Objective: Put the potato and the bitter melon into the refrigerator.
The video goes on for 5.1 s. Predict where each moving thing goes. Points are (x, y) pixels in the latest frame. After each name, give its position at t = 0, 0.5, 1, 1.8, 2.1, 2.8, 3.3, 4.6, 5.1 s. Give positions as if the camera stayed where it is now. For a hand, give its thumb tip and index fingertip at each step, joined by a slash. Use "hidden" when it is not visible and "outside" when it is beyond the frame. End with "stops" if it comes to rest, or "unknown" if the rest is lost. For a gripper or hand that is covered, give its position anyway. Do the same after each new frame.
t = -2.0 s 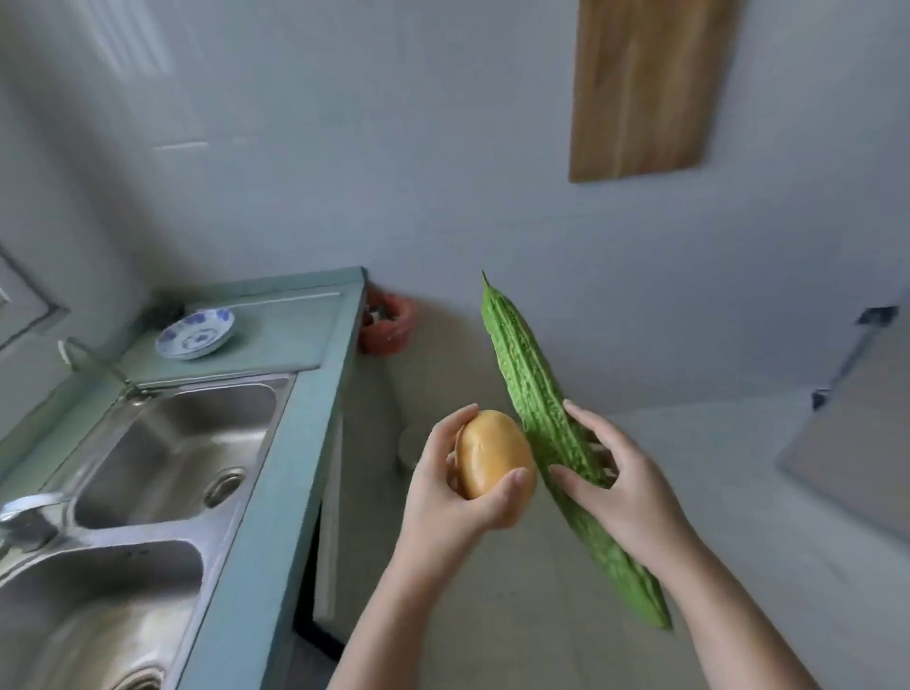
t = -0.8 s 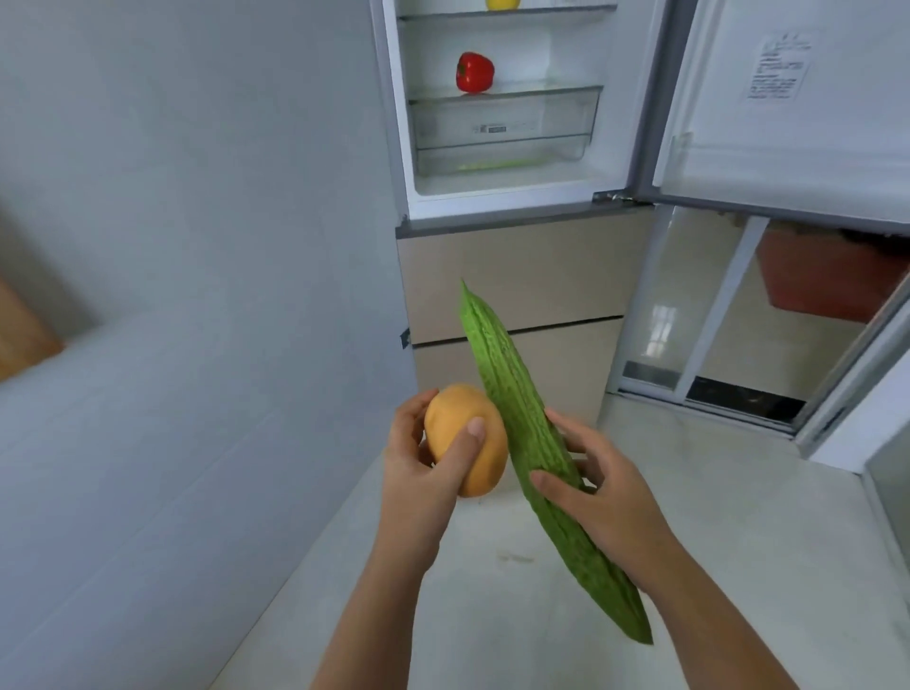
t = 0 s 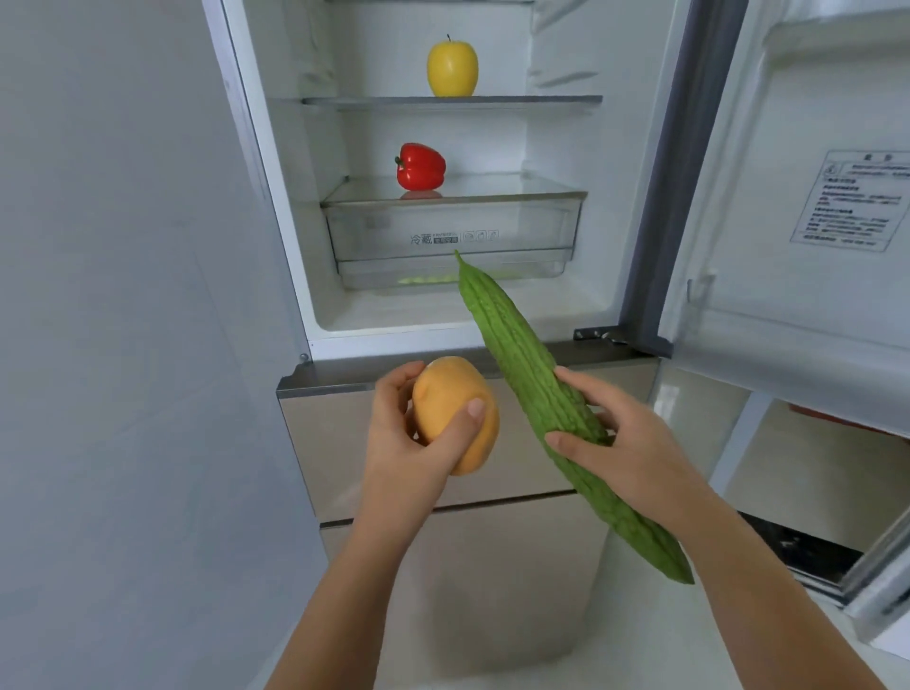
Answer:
yellow potato: (455, 413) (431, 224) (442, 174) (480, 164) (481, 171) (476, 171) (476, 171) hidden hidden
green bitter melon: (560, 420) (516, 230) (512, 177) (497, 158) (500, 162) (506, 161) (506, 161) hidden hidden
left hand: (483, 411)/(434, 360) (448, 221)/(426, 193) (460, 186)/(444, 148) (489, 180)/(480, 144) (481, 180)/(479, 149) (471, 167)/(470, 152) (413, 242)/(413, 231) outside unknown
right hand: (544, 431)/(551, 358) (506, 241)/(507, 195) (507, 190)/(500, 152) (499, 177)/(486, 150) (503, 171)/(492, 150) (496, 146)/(494, 135) (450, 218)/(454, 210) (36, 674)/(5, 627) unknown

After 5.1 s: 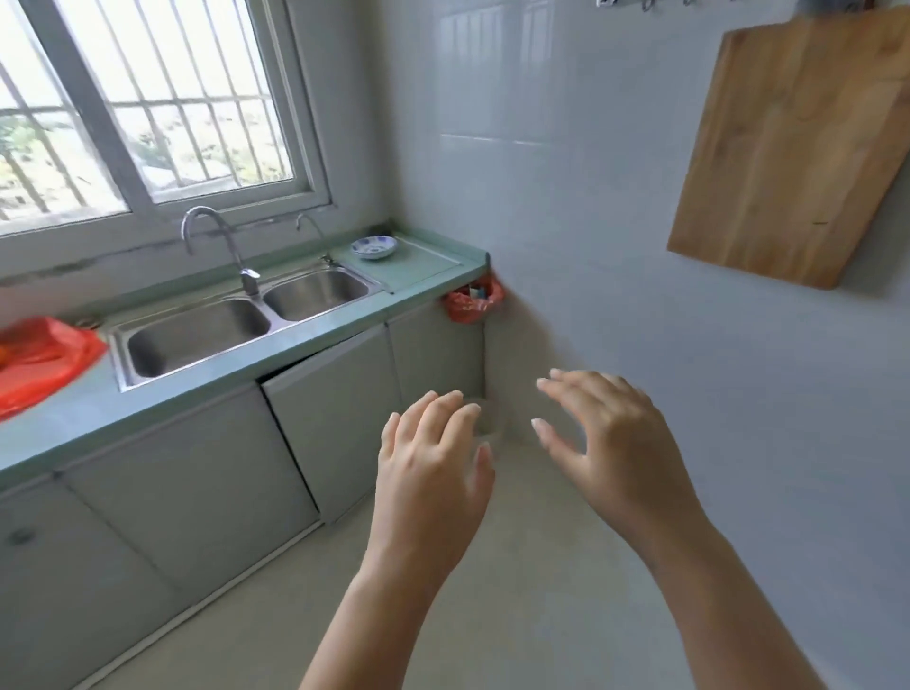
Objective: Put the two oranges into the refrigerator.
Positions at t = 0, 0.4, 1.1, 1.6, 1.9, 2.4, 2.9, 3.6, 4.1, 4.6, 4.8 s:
left hand: (478, 445)/(472, 418) (169, 490)/(174, 464) (17, 352)/(12, 346) outside outside outside outside outside outside outside outside
right hand: (541, 414)/(542, 386) (223, 446)/(245, 417) (40, 326)/(53, 316) outside outside outside outside outside outside outside outside

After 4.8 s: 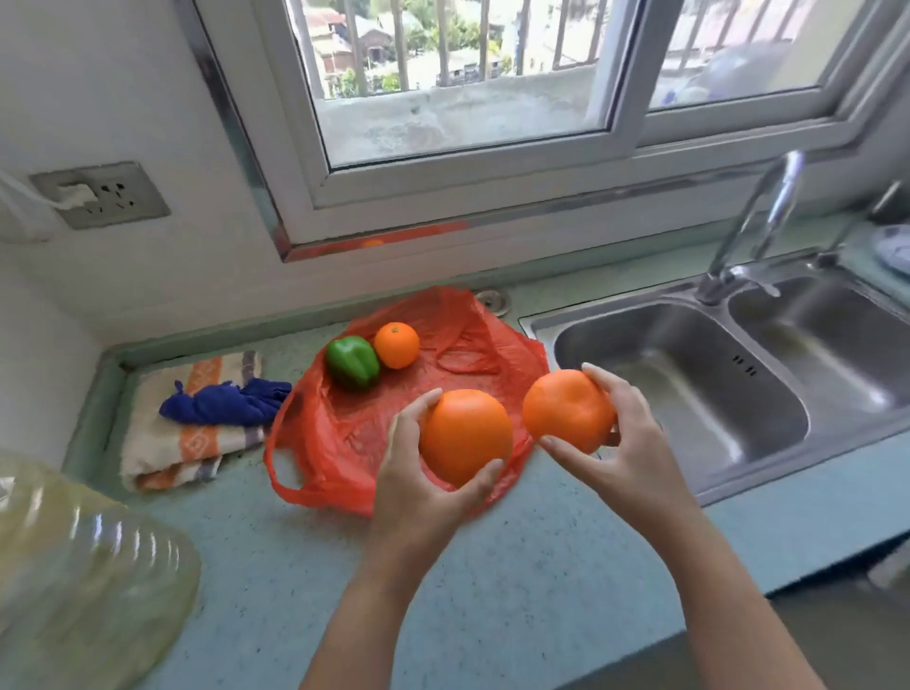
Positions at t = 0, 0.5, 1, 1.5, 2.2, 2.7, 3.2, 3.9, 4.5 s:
round orange: (465, 435) (855, 570) hidden hidden hidden hidden hidden hidden hidden
slightly flattened orange: (567, 411) outside hidden hidden hidden hidden hidden hidden hidden
left hand: (509, 470)/(451, 389) outside/(860, 508) unknown
right hand: (540, 441)/(576, 359) outside unknown

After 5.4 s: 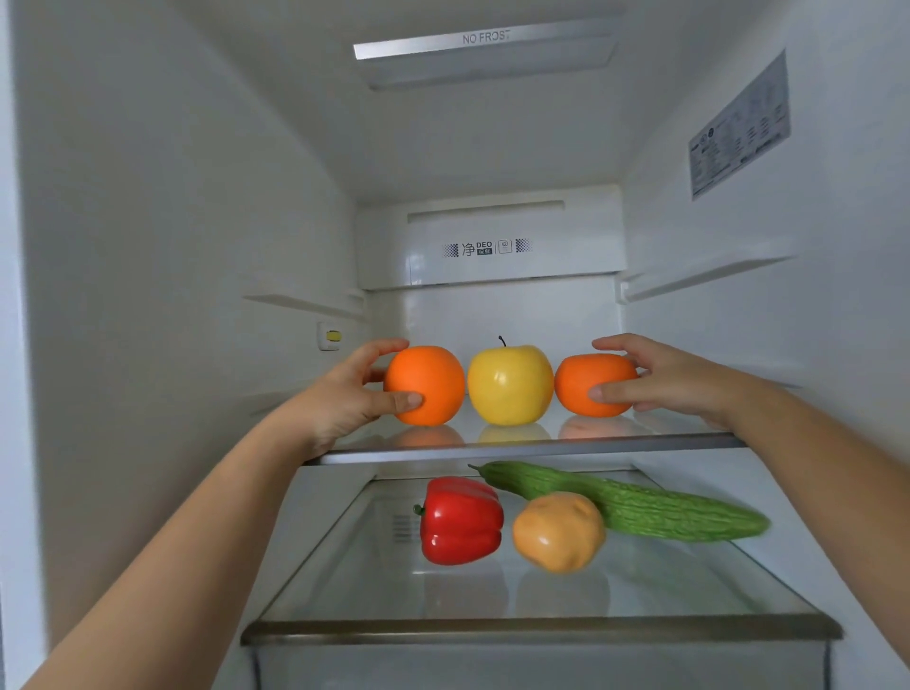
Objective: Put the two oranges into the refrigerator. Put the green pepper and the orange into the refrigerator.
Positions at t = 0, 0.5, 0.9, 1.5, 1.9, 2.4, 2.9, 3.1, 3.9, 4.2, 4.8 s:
left hand: (422, 398)/(416, 343) (415, 397)/(378, 330) (353, 523)/(340, 470) outside unknown
right hand: (587, 389)/(584, 340) (582, 361)/(610, 285) (444, 511)/(447, 460) outside unknown

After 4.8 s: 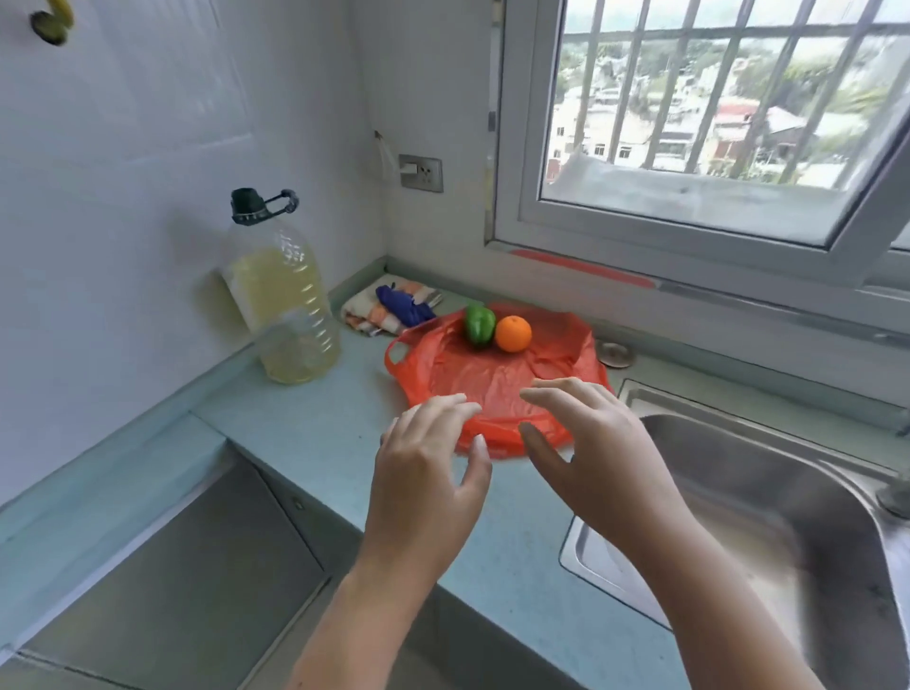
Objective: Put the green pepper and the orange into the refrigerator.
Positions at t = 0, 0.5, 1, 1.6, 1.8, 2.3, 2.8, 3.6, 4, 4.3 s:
orange with green stem: (513, 334) (513, 334) (513, 334) (513, 334) (513, 333) (514, 337) (513, 341) (529, 323) (507, 378) (493, 539)
green bell pepper: (479, 324) (479, 324) (479, 324) (479, 324) (483, 325) (483, 333) (484, 334) (477, 307) (476, 342) (490, 454)
left hand: (477, 435)/(479, 405) (354, 310)/(373, 302) (412, 299)/(423, 293) (471, 312)/(470, 301) (481, 313)/(477, 300) (492, 318)/(478, 302) (494, 331)/(485, 307) (476, 303)/(482, 271) (450, 344)/(483, 300) (442, 463)/(505, 405)
right hand: (523, 420)/(520, 398) (393, 320)/(404, 310) (450, 302)/(461, 298) (504, 319)/(520, 305) (506, 327)/(525, 312) (498, 332)/(526, 316) (496, 336)/(524, 320) (499, 317)/(546, 290) (464, 365)/(526, 339) (428, 496)/(535, 508)

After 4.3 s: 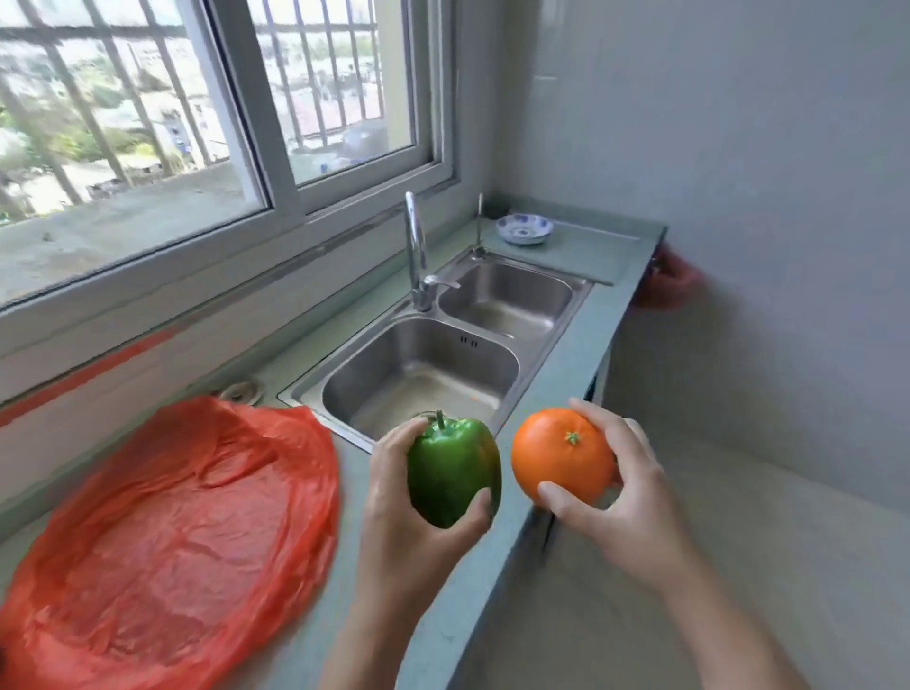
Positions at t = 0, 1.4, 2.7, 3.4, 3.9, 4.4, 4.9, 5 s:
orange with green stem: (563, 455) outside hidden hidden hidden hidden hidden hidden
green bell pepper: (454, 469) outside outside hidden hidden hidden hidden hidden
left hand: (489, 501)/(440, 418) outside outside unknown
right hand: (547, 500)/(562, 399) outside unknown

